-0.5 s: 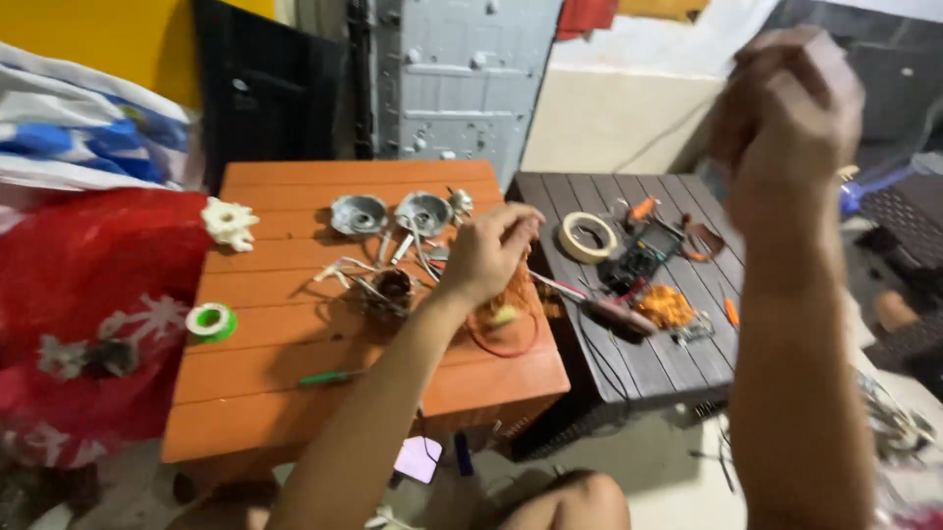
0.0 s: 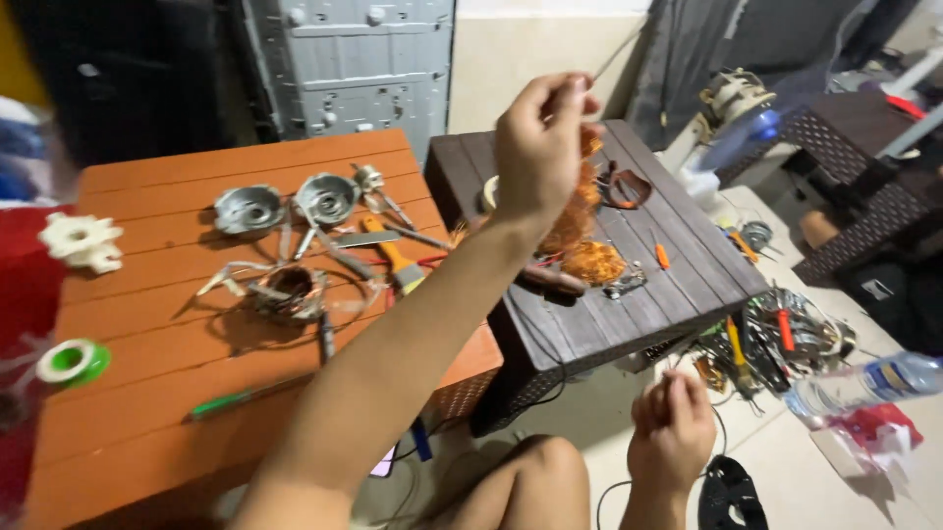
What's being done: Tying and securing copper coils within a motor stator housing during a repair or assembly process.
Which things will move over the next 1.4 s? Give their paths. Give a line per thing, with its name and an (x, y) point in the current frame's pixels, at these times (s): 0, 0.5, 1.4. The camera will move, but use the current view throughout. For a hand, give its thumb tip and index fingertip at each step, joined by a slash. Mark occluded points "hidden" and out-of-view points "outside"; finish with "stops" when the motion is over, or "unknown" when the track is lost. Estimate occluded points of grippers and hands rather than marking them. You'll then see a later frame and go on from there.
bundle of copper wire: (575, 206) (668, 261) (668, 261)
left hand: (578, 87)/(594, 81) (686, 197)/(682, 157) (115, 344)/(161, 352)
right hand: (677, 379)/(668, 375) (693, 475)/(681, 466) (347, 412)/(333, 407)

